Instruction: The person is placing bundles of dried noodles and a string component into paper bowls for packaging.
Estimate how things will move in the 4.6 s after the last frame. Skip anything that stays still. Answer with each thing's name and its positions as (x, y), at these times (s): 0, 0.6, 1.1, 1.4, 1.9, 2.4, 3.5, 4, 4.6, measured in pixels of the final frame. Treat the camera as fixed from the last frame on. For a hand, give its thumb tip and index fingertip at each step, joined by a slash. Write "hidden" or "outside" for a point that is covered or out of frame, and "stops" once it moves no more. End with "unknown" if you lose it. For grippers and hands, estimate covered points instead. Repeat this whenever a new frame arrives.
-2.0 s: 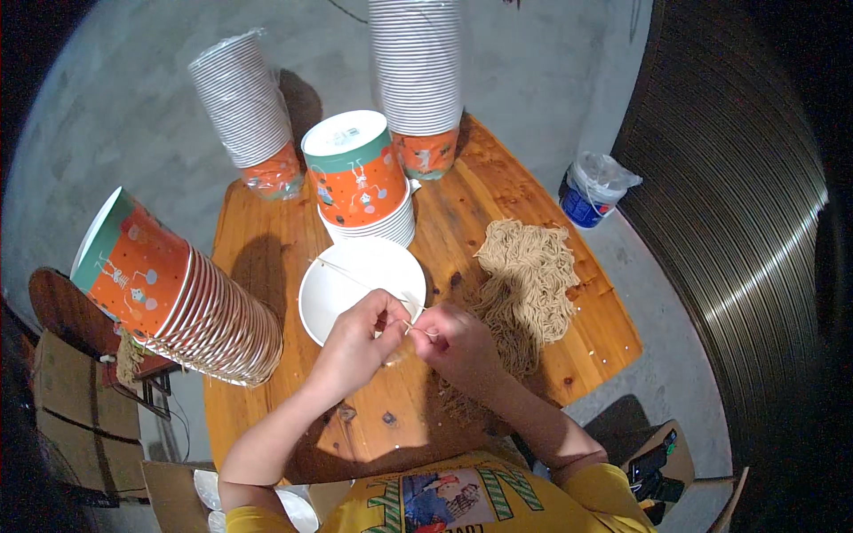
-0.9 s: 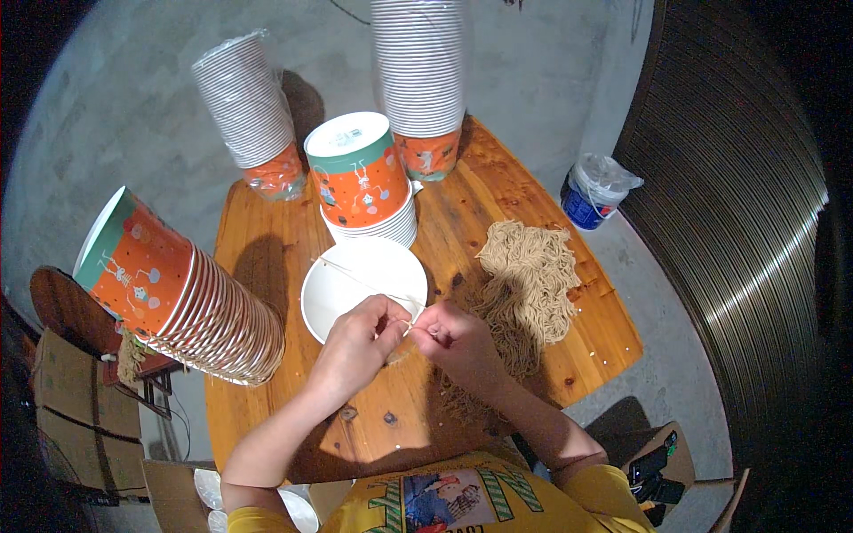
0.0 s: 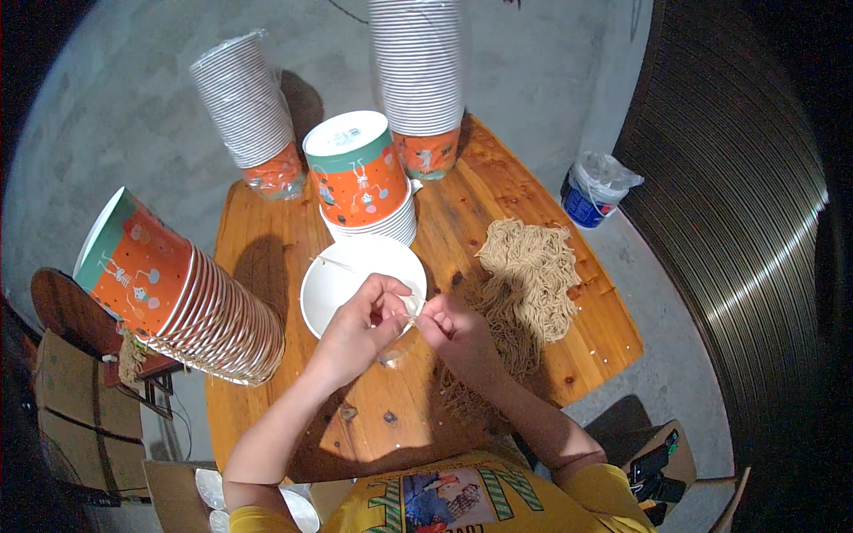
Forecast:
orange and green paper bucket: (360, 285) (360, 285) (360, 285) (360, 285) (360, 285) (360, 285) (370, 293) (380, 293) (396, 283)
beige twine string: (413, 314) (413, 316) (419, 307) (422, 307) (418, 311) (415, 326) (400, 360) (407, 358) (419, 345)
left hand: (403, 321)/(404, 297) (408, 323)/(408, 297) (407, 319)/(404, 313) (407, 317)/(401, 316) (405, 316)/(401, 314) (404, 313)/(396, 311) (383, 364)/(388, 357) (403, 366)/(405, 362) (387, 339)/(390, 339)
right hand: (421, 325)/(427, 324) (423, 322)/(426, 314) (427, 327)/(430, 324) (425, 337)/(427, 332) (416, 349)/(420, 341) (413, 348)/(420, 340) (415, 367)/(412, 357) (420, 372)/(421, 364) (416, 380)/(412, 370)

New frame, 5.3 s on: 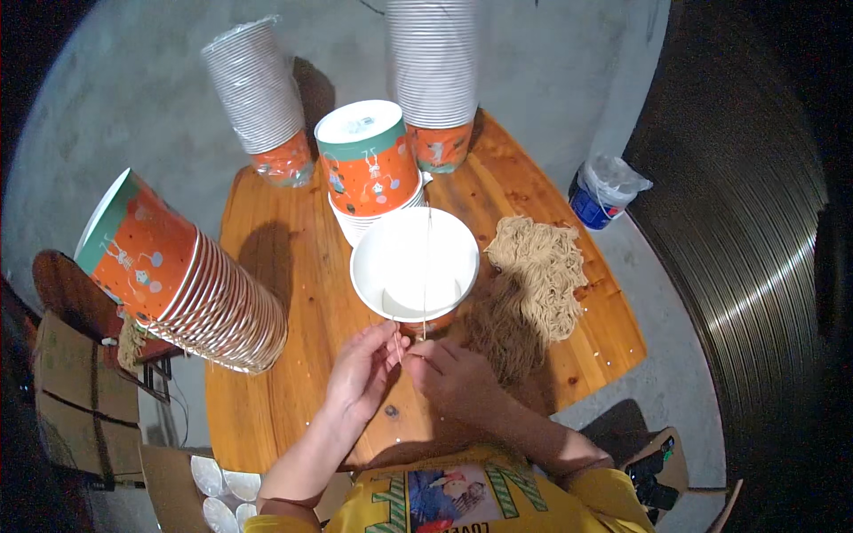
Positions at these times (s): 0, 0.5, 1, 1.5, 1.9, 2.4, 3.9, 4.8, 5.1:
orange and green paper bucket: (414, 272) (443, 250) (435, 267) (202, 235) (69, 230) (63, 209) (133, 242) stops
orange and green paper bucket: (368, 157) (368, 157) (368, 157) (368, 157) (368, 157) (368, 157) (368, 157) (353, 121) (365, 76)
beige twine string: (424, 329) (470, 242) (470, 234) (364, 218) (249, 207) (122, 203) hidden hidden hidden
left hand: (387, 322)/(393, 327) (372, 325)/(378, 326) (366, 330)/(362, 315) (204, 441)/(48, 319) unknown
right hand: (418, 372)/(415, 362) (466, 321)/(461, 293) (502, 285)/(491, 266) (317, 160)/(300, 170) (193, 136)/(174, 151) (121, 159)/(100, 165) (302, 184)/(296, 158) (378, 88)/(382, 78) (462, 69)/(466, 56)

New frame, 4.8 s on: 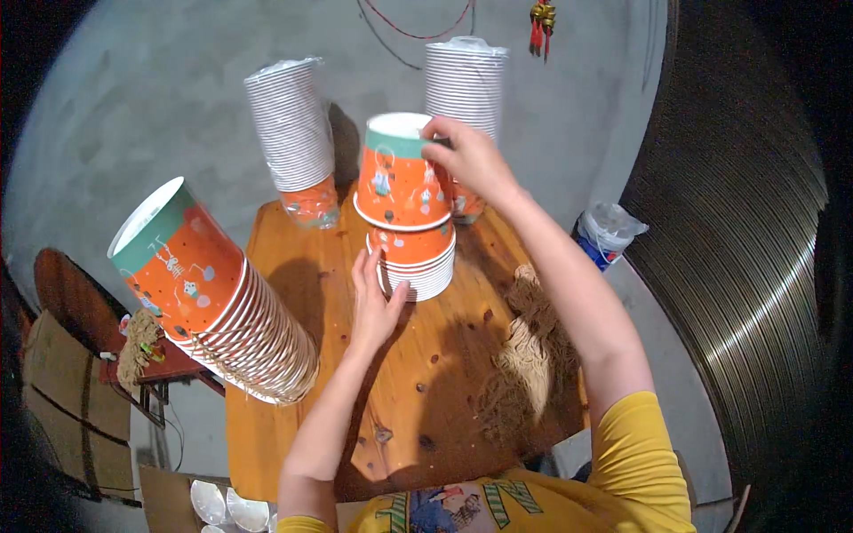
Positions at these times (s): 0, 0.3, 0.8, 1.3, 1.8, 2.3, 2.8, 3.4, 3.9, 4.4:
orange and green paper bucket: (404, 173) (436, 140) (418, 309) (399, 330) stops
beige twine string: hidden hidden hidden hidden hidden (500, 327) (479, 373) (436, 410) (431, 408) (426, 408)
left hand: (404, 285)/(376, 249) (425, 229)/(391, 191) (407, 350)/(411, 334) (416, 384)/(420, 363) (422, 384)/(430, 359) (502, 346)/(501, 330) (429, 414)/(432, 422) (429, 405)/(429, 425) (418, 409)/(415, 417) (421, 413)/(412, 410)
right hand: (428, 146)/(431, 137) (512, 142)/(513, 130) (559, 319)/(558, 315) (532, 324)/(524, 318) (532, 319)/(530, 317) (516, 323)/(520, 318) (526, 339)/(527, 329) (441, 415)/(442, 406) (445, 410)/(448, 402) (433, 409)/(434, 401)

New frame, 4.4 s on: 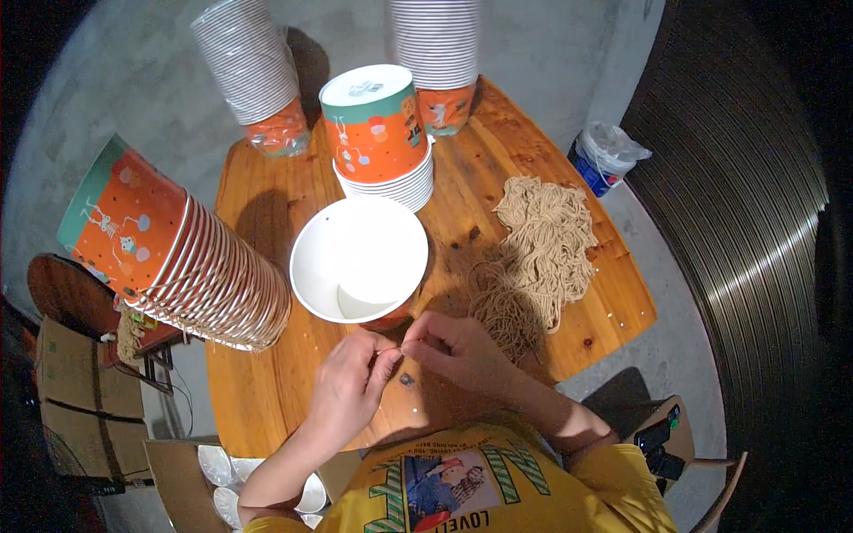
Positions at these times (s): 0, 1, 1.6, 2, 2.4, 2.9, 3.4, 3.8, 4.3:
beige twine string: (400, 349) (411, 315) (410, 310) (401, 299) (409, 292) (411, 269) (422, 278) (442, 262) (430, 279)
left hand: (393, 355)/(384, 352) (380, 323)/(377, 305) (382, 324)/(382, 304) (387, 293)/(391, 284) (389, 283)/(383, 282) (417, 294)/(417, 260) (412, 282)/(416, 276) (426, 292)/(429, 290) (423, 289)/(425, 291)
right hand: (407, 350)/(410, 340) (414, 326)/(427, 323) (410, 318)/(422, 314) (408, 312)/(419, 310) (415, 295)/(424, 292) (413, 277)/(419, 288) (430, 260)/(423, 265) (433, 235)/(422, 245) (441, 288)/(452, 279)

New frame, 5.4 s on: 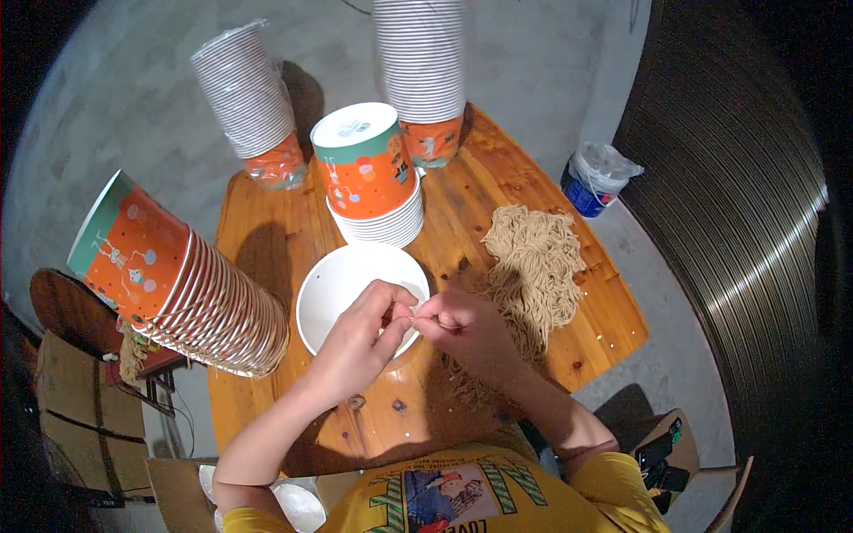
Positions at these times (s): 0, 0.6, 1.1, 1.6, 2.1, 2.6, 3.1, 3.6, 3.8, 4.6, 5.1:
beige twine string: (412, 313) (411, 327) (408, 331) (420, 324) (415, 319) (418, 325) (417, 336) (413, 337) (412, 338) (412, 351) (401, 381)
left hand: (407, 322)/(406, 304) (403, 331)/(400, 324) (402, 329)/(395, 323) (413, 326)/(406, 309) (413, 323)/(407, 307) (412, 332)/(413, 316) (404, 325)/(403, 321) (403, 322)/(402, 321) (403, 319)/(400, 320) (401, 369)/(415, 367) (393, 341)/(407, 344)
right hand: (423, 325)/(427, 323) (416, 334)/(423, 328) (413, 339)/(424, 329) (428, 327)/(434, 316) (429, 331)/(432, 316) (430, 328)/(434, 325) (425, 344)/(430, 347) (418, 355)/(425, 356) (418, 357)/(423, 358) (416, 407)/(412, 400) (410, 429)/(409, 422)

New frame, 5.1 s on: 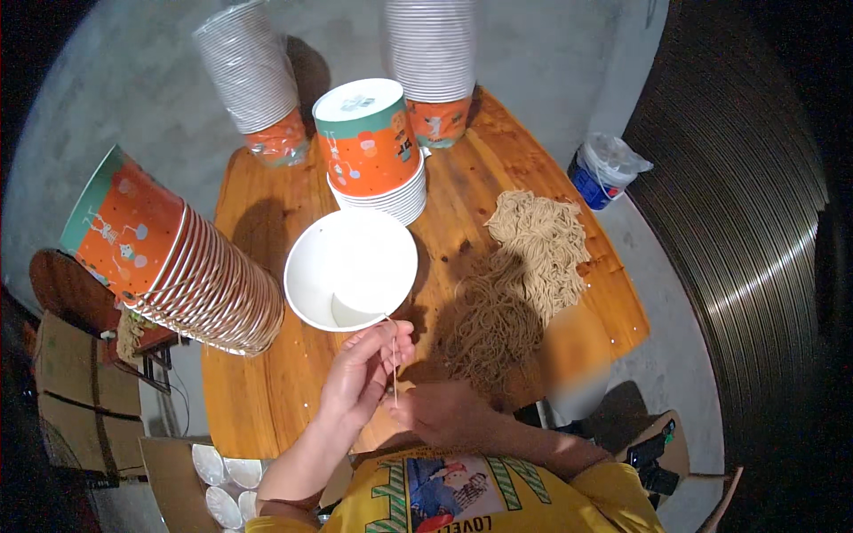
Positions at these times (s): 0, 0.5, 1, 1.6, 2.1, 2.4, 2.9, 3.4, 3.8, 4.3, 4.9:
orange and green paper bucket: (352, 274) (374, 256) (374, 253) (351, 279) (350, 276) (350, 276) (350, 276) (350, 276) (349, 274) (342, 273) (342, 274)
beige twine string: (395, 365) (377, 359) (394, 392) (399, 256) (417, 256) (431, 260) (439, 262) (431, 279) (436, 266) (422, 261) (423, 260)
left hand: (388, 324)/(402, 327) (373, 314)/(397, 316) (454, 322)/(439, 281) (306, 283)/(299, 293) (443, 359)/(425, 344) (442, 344)/(435, 339) (426, 352)/(428, 335) (421, 344)/(418, 325) (392, 325)/(389, 307) (379, 322)/(388, 290) (378, 323)/(389, 290)
right hand: (402, 416)/(401, 408) (383, 416)/(386, 404) (411, 505)/(407, 494) (500, 251)/(498, 271) (464, 260)/(466, 289) (477, 265)/(482, 293) (463, 276)/(450, 272) (429, 346)/(429, 329) (432, 329)/(442, 327) (416, 309)/(426, 308) (412, 303)/(420, 305)

